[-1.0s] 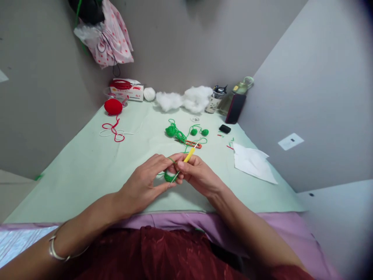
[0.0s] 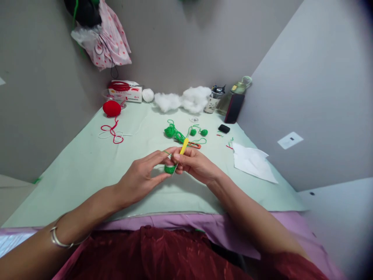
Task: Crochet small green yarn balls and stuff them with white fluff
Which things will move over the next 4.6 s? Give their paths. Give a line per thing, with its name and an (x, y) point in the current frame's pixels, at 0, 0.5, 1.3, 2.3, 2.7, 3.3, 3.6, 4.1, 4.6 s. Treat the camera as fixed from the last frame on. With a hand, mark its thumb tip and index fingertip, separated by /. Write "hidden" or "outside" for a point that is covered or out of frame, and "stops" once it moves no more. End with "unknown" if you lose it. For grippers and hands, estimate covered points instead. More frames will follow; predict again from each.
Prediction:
small green crochet piece with working yarn: (170, 168) (168, 166) (167, 161) (166, 163) (164, 165) (166, 167) (166, 167) (169, 165) (173, 170)
left hand: (169, 172)/(176, 162) (167, 168)/(173, 165) (169, 161)/(176, 154) (170, 166)/(173, 151) (171, 167)/(174, 158) (171, 166)/(175, 156) (172, 168)/(174, 158) (173, 165)/(174, 155) (178, 171)/(171, 169)
right hand: (173, 155)/(174, 162) (173, 154)/(171, 160) (165, 165)/(172, 163) (172, 152)/(171, 162) (169, 158)/(168, 168) (172, 150)/(170, 155) (173, 152)/(170, 156) (174, 150)/(170, 154) (170, 153)/(171, 160)

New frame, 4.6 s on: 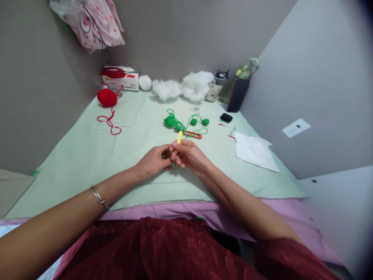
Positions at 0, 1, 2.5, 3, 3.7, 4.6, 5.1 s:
yellow-handled crochet hook: (179, 140) (182, 139) (210, 153) (205, 162) (209, 160) (200, 162) (206, 154)
small green crochet piece with working yarn: (173, 161) (177, 162) (185, 167) (182, 159) (181, 163) (189, 184) (184, 169)
left hand: (179, 162)/(171, 160) (181, 163)/(182, 161) (188, 166)/(193, 142) (183, 151)/(187, 143) (183, 169)/(190, 157) (148, 125)/(145, 128) (61, 66)/(143, 133)
right hand: (169, 143)/(171, 151) (173, 139)/(175, 146) (191, 157)/(185, 155) (180, 161)/(178, 151) (181, 166)/(182, 162) (192, 174)/(185, 178) (188, 161)/(186, 163)

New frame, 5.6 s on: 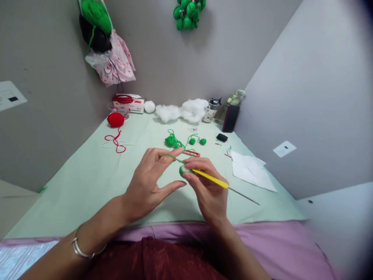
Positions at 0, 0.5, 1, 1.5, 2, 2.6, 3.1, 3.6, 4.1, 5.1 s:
yellow-handled crochet hook: (210, 178) (208, 176) (216, 177) (217, 178) (220, 168) (223, 178) (196, 227) (224, 187) (215, 175) (215, 184)
small green crochet piece with working yarn: (184, 171) (180, 171) (178, 174) (178, 176) (177, 181) (178, 184) (181, 182) (175, 186) (173, 190) (178, 188)
left hand: (185, 181)/(184, 151) (179, 174)/(187, 152) (176, 180)/(174, 149) (178, 182)/(176, 144) (172, 186)/(184, 154) (172, 187)/(192, 163) (181, 189)/(181, 156) (174, 192)/(183, 159) (170, 196)/(183, 168) (179, 194)/(182, 162)
right hand: (184, 172)/(184, 170) (188, 168)/(181, 165) (194, 171)/(191, 168) (197, 174)/(191, 172) (206, 172)/(197, 173) (198, 182)/(189, 187) (187, 195)/(174, 194) (203, 183)/(194, 183) (198, 180)/(192, 184) (193, 180)/(185, 180)

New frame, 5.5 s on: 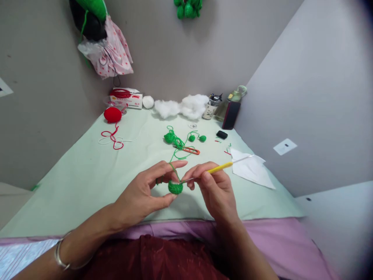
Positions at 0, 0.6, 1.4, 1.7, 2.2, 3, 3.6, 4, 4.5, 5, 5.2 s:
yellow-handled crochet hook: (217, 169) (217, 171) (214, 218) (200, 232) (221, 176) (219, 182) (212, 170) (216, 187) (213, 222) (213, 182) (214, 201)
left hand: (177, 195)/(188, 163) (173, 195)/(188, 167) (180, 189)/(182, 163) (182, 190)/(183, 165) (177, 197)/(182, 164) (177, 196)/(184, 169) (174, 197)/(184, 169) (174, 194)/(182, 168) (182, 196)/(186, 170) (177, 195)/(184, 167) (179, 190)/(184, 167)
right hand: (203, 172)/(194, 177) (202, 178)/(191, 184) (187, 193)/(176, 194) (187, 198)/(175, 196) (204, 178)/(196, 182) (202, 182)/(193, 184) (200, 174)/(191, 180) (194, 189)/(183, 192) (188, 198)/(180, 193) (197, 183)/(189, 184) (188, 190)/(180, 186)

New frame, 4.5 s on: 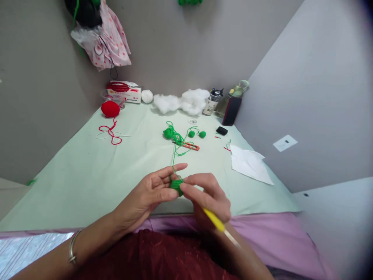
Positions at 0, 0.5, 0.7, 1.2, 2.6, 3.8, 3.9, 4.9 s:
yellow-handled crochet hook: (212, 217) (213, 177) (213, 196) (210, 210) (208, 182) (208, 172) (208, 169) (199, 228)
small green crochet piece with working yarn: (177, 187) (174, 183) (177, 183) (171, 179) (172, 186) (173, 185) (173, 186) (173, 181)
left hand: (182, 191)/(185, 165) (176, 190)/(184, 162) (179, 185)/(183, 162) (178, 183)/(184, 167) (176, 188)/(179, 158) (185, 193)/(183, 162) (185, 193)/(183, 159) (179, 182)/(176, 156)
right hand: (187, 193)/(180, 188) (196, 178)/(188, 179) (187, 185)/(179, 181) (184, 189)/(175, 185) (189, 180)/(182, 180) (196, 174)/(188, 177) (198, 172)/(190, 177) (181, 196)/(170, 197)

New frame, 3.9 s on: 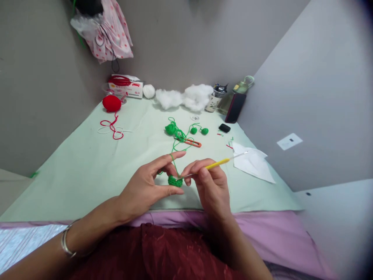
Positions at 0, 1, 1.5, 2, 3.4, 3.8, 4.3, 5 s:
yellow-handled crochet hook: (212, 165) (202, 224) (226, 196) (222, 174) (214, 166) (212, 179) (213, 165) (216, 178)
left hand: (187, 189)/(185, 155) (182, 178)/(178, 152) (179, 184)/(181, 155) (176, 186)/(185, 161) (180, 187)/(184, 159) (180, 189)/(183, 160) (180, 186)/(183, 159) (178, 186)/(182, 161)
right hand: (201, 168)/(193, 173) (183, 192)/(172, 192) (196, 184)/(190, 181) (204, 173)/(198, 174) (200, 169)/(192, 172) (191, 179)/(184, 179) (201, 168)/(192, 172) (193, 180)/(183, 181)

